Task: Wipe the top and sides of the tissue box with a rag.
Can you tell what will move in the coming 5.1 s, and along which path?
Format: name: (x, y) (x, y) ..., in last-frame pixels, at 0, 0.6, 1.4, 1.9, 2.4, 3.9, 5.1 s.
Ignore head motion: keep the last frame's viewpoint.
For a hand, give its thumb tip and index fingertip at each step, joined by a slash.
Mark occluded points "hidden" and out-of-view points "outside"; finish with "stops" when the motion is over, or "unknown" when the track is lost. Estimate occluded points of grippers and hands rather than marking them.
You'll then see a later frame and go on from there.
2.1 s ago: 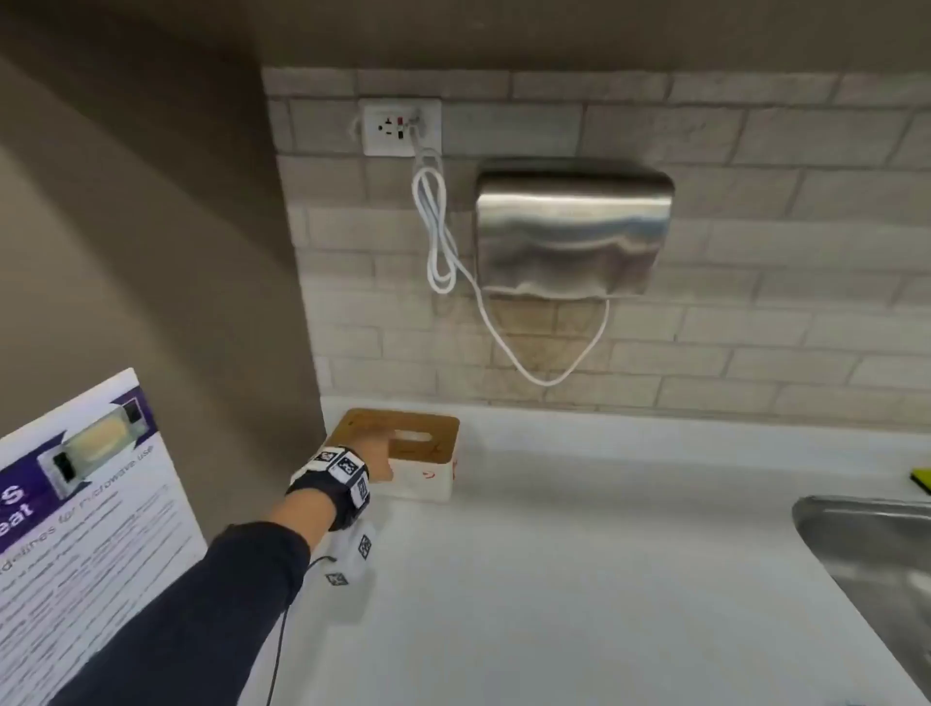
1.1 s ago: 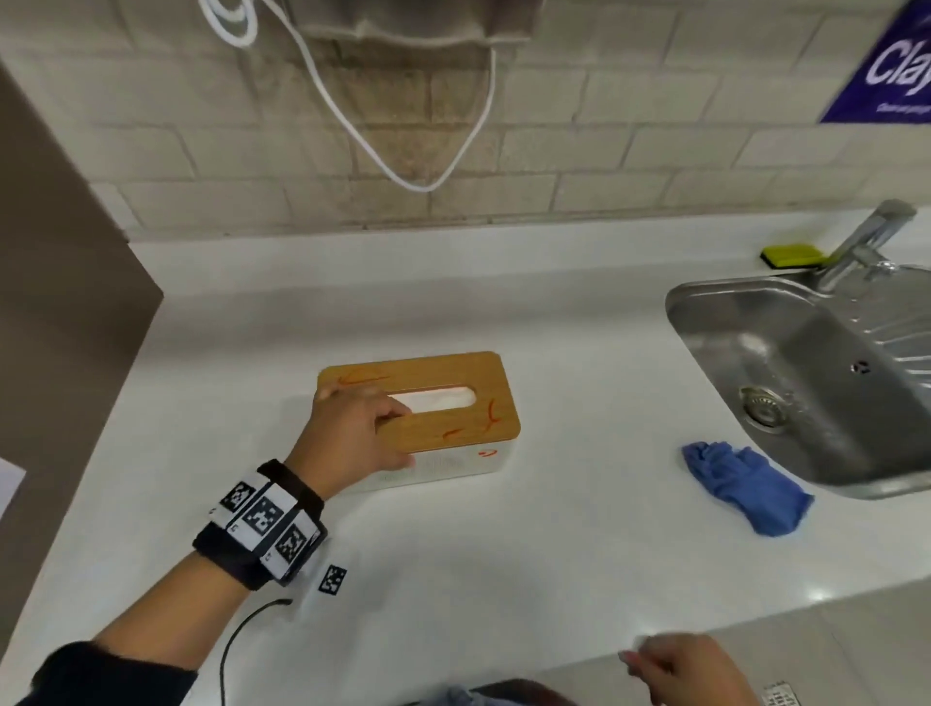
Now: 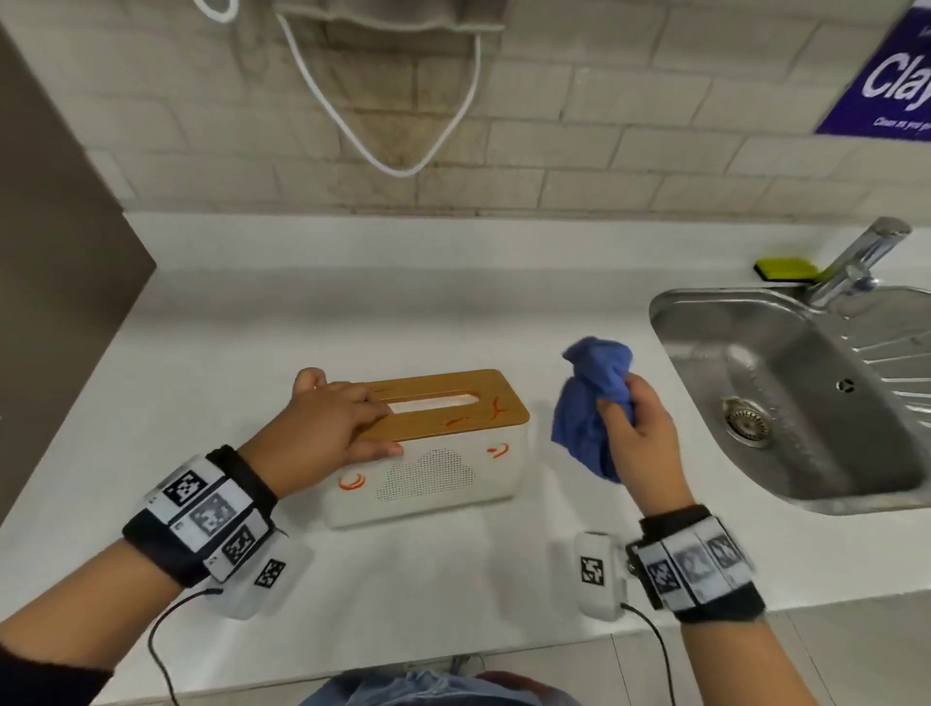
white tissue box with wooden lid: (423, 443) (400, 446) (405, 429) (412, 428) (406, 438) (405, 420) (407, 429)
blue rag: (591, 403) (440, 393) (505, 396) (508, 426) (484, 404) (404, 417) (505, 403)
left hand: (405, 451)/(398, 424) (391, 432)/(383, 417) (393, 399)/(389, 403) (391, 390)/(393, 397) (394, 412)/(385, 407) (351, 381)/(359, 341) (352, 388)/(360, 331)
right hand: (601, 391)/(599, 391) (457, 389)/(416, 370) (498, 405)/(481, 382) (522, 449)/(486, 414) (466, 434)/(431, 422) (357, 451)/(341, 408) (513, 401)/(506, 396)

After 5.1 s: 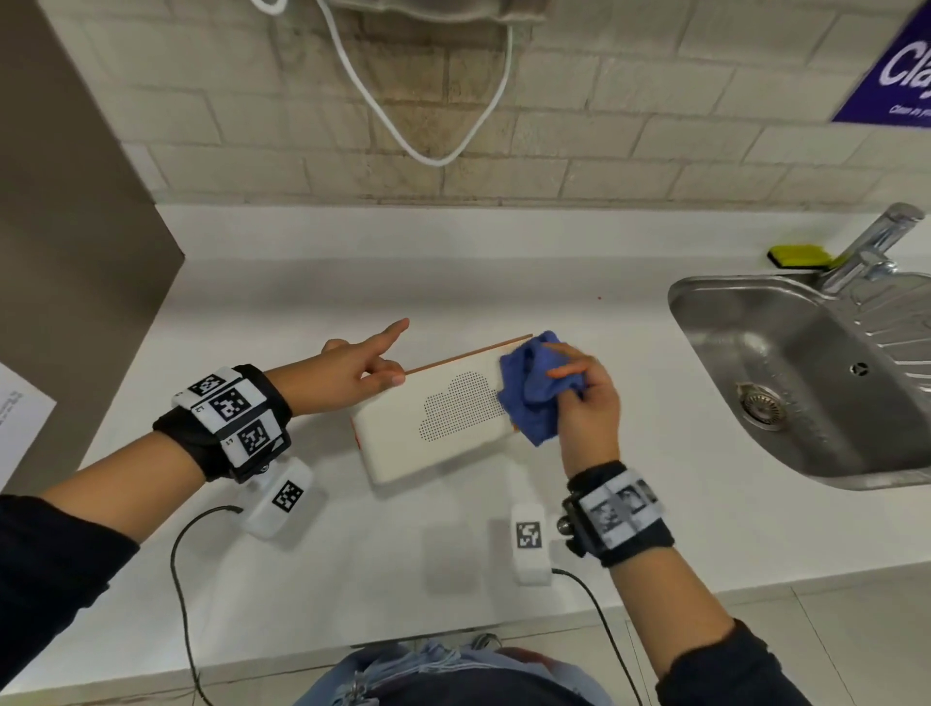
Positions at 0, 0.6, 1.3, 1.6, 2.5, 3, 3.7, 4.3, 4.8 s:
white tissue box with wooden lid: (451, 409) (447, 404) (450, 410) (451, 414) (455, 412) (444, 414) (434, 415) (410, 421) (427, 416)
blue rag: (537, 386) (452, 417) (436, 398) (518, 384) (571, 394) (519, 397) (473, 357) (372, 380) (407, 377)
left hand: (398, 370)/(403, 316) (399, 371)/(413, 318) (392, 378)/(397, 331) (396, 392)/(420, 366) (424, 405)/(445, 384) (405, 475)/(321, 334) (396, 484)/(319, 351) (395, 472)/(317, 356) (394, 472)/(319, 353)
right hand: (555, 381)/(551, 374) (471, 448)/(436, 411) (445, 436)/(413, 409) (516, 406)/(497, 383) (577, 405)/(566, 381) (513, 423)/(512, 378) (488, 311)/(469, 310) (371, 369)/(356, 370) (398, 344)/(381, 360)

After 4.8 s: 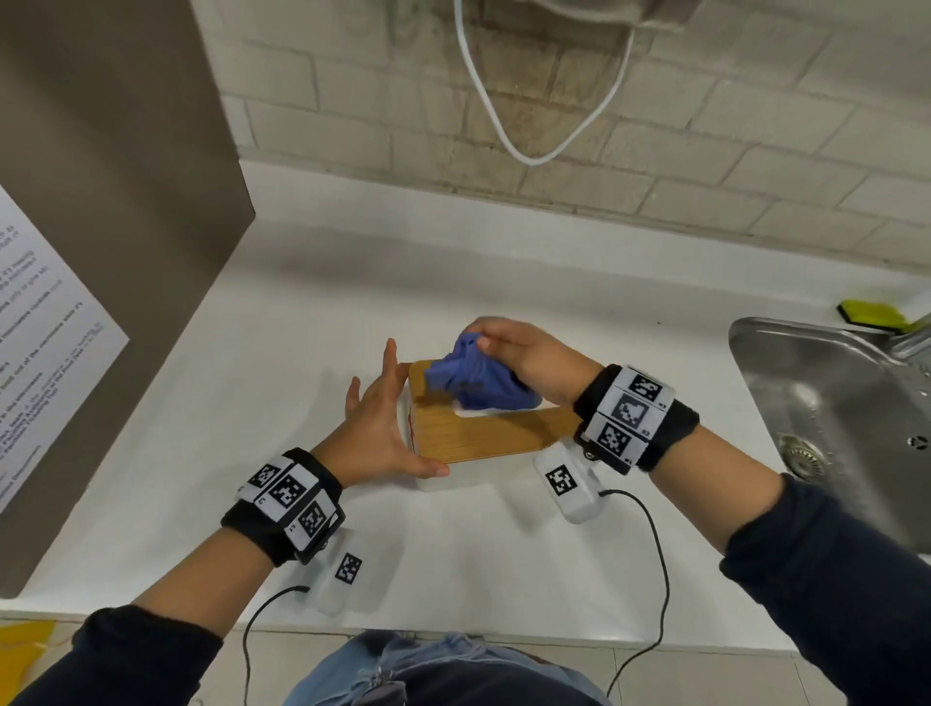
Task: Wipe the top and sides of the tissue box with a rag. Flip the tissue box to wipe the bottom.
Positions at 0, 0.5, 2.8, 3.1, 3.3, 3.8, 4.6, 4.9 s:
white tissue box with wooden lid: (490, 418) (501, 413) (443, 351) (447, 354) (447, 334) (469, 341) (498, 357) (499, 366)
blue rag: (479, 376) (562, 424) (489, 292) (485, 295) (485, 326) (576, 349) (569, 462) (573, 459)
left hand: (452, 469)/(391, 335) (453, 471)/(398, 336) (434, 290)/(447, 301) (421, 275)/(446, 289) (428, 262)/(449, 287) (436, 283)/(459, 298) (454, 302)/(472, 317) (455, 310)/(475, 324)
right hand: (475, 340)/(455, 353) (559, 447)/(552, 416) (482, 309)/(465, 270) (482, 324)/(457, 317) (487, 345)/(471, 358) (594, 343)/(567, 341) (580, 474)/(561, 464) (564, 465)/(589, 422)

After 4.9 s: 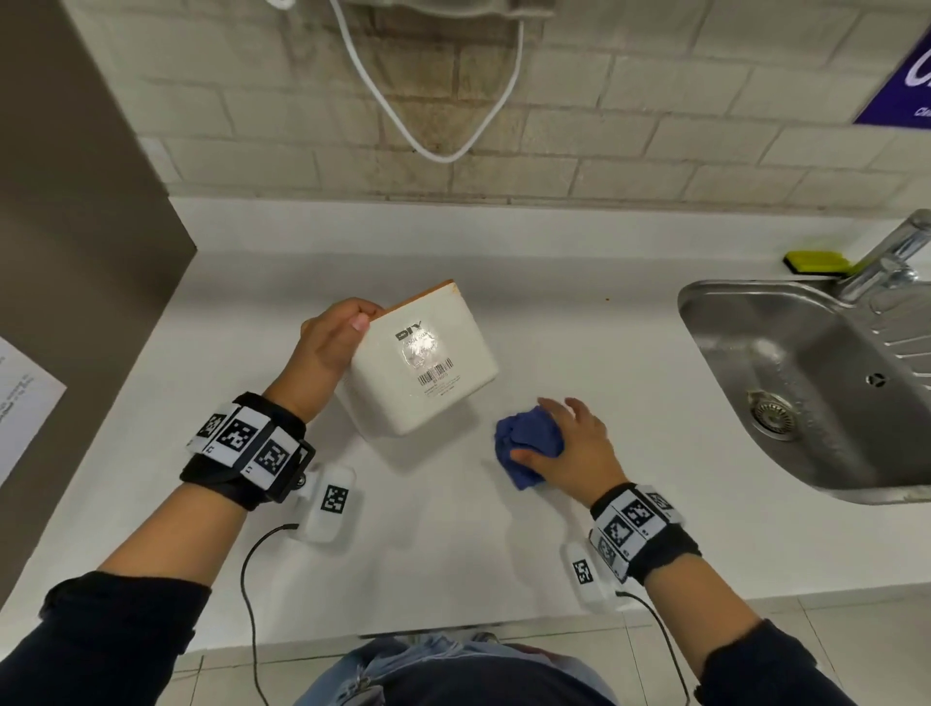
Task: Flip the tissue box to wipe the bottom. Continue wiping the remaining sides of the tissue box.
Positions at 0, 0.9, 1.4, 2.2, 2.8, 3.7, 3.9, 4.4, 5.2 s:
white tissue box with wooden lid: (419, 361) (389, 350) (379, 352) (421, 412) (358, 383) (357, 402) (355, 390) (362, 376) (376, 388)
blue rag: (525, 443) (385, 333) (402, 311) (557, 367) (488, 390) (421, 338) (390, 344) (300, 419) (480, 372)
left hand: (364, 313)/(390, 324) (349, 286)/(376, 306) (344, 287)/(377, 302) (423, 489)/(433, 420) (394, 479)/(327, 404) (289, 390)/(298, 394) (281, 384)/(293, 392) (275, 367)/(298, 388) (297, 382)/(310, 386)
right hand: (515, 450)/(538, 404) (380, 378)/(351, 346) (391, 341)/(369, 306) (573, 349)/(571, 330) (500, 378)/(497, 354) (417, 354)/(440, 307) (387, 367)/(391, 323) (300, 459)/(279, 413) (495, 361)/(482, 364)

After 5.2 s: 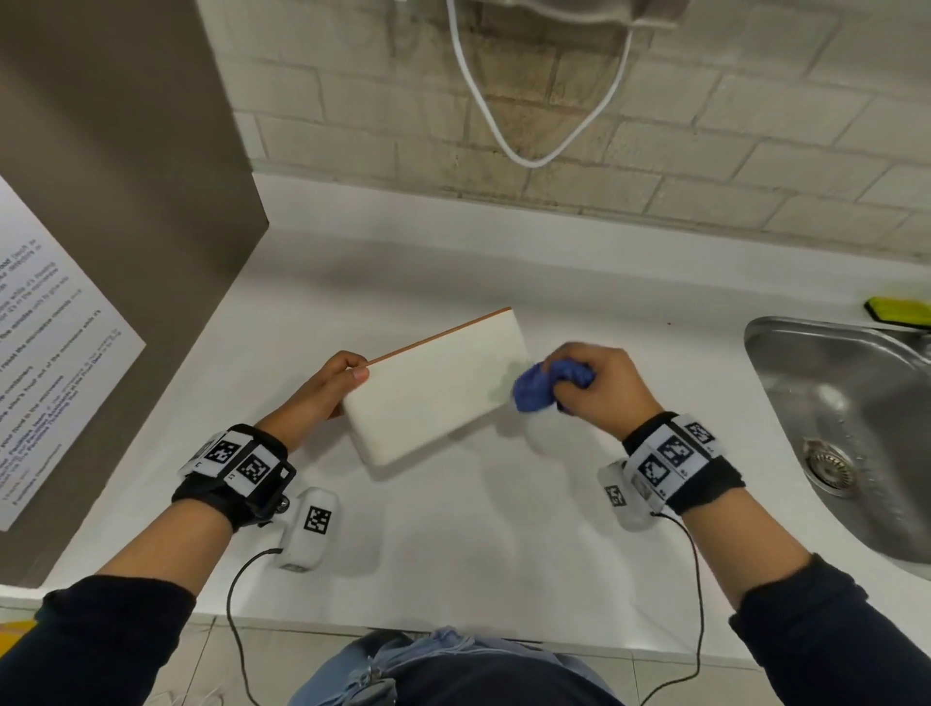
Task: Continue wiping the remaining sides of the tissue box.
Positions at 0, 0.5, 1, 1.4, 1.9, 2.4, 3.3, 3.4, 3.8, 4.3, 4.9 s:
white tissue box with wooden lid: (438, 386) (434, 393) (440, 374) (447, 387) (458, 404) (463, 415) (426, 376) (425, 374) (428, 373) (385, 345) (372, 320)
blue rag: (545, 384) (499, 354) (366, 426) (370, 471) (468, 447) (614, 402) (591, 420) (594, 426) (577, 409) (424, 320) (443, 409)
left hand: (366, 370)/(373, 375) (368, 374)/(373, 380) (368, 366)/(370, 378) (374, 378)/(379, 380) (388, 385)/(388, 385) (395, 417)/(403, 387) (501, 449)/(471, 402) (497, 435)/(461, 400) (464, 384)/(440, 363) (383, 288)/(383, 311) (347, 257)/(359, 288)
right hand: (562, 376)/(549, 377) (520, 370)/(508, 338) (386, 438)/(354, 420) (395, 474)/(377, 486) (487, 460)/(475, 461) (633, 390)/(617, 388) (603, 424)/(609, 400) (600, 421)/(605, 398) (575, 410)/(589, 375) (409, 341)/(421, 285) (452, 392)/(435, 390)

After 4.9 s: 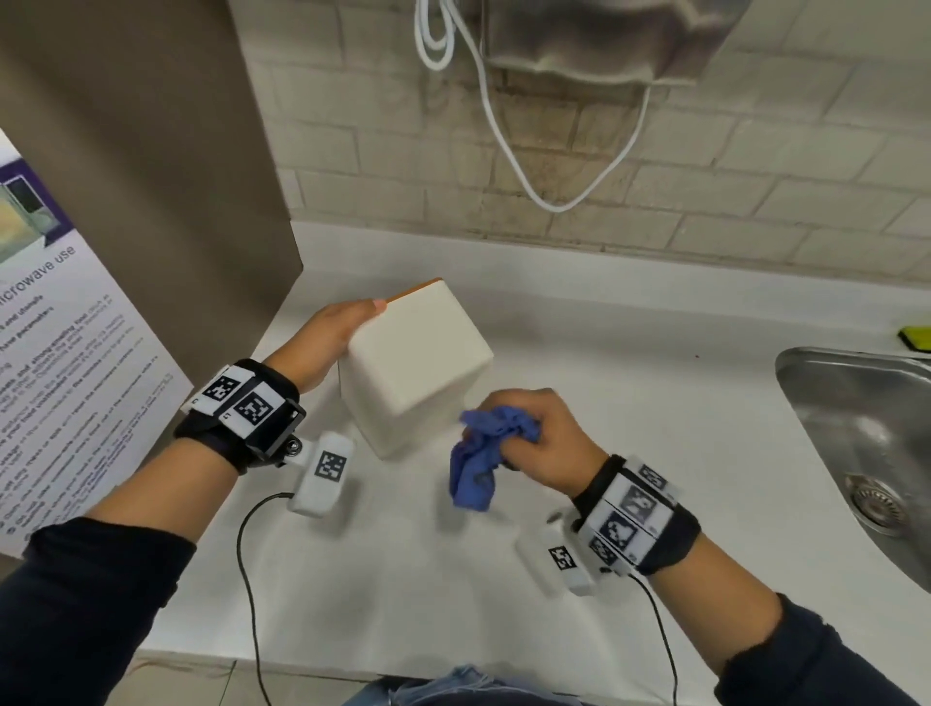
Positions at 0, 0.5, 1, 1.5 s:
white tissue box with wooden lid: (413, 364) (416, 377) (429, 382) (376, 438)
blue rag: (486, 451) (412, 374) (529, 356) (489, 391)
left hand: (389, 304)/(402, 333) (408, 317)/(418, 337) (402, 326)/(408, 349) (330, 460)/(352, 404)
right hand: (494, 435)/(477, 432) (435, 386)/(431, 373) (538, 361)/(538, 355) (494, 390)/(501, 364)

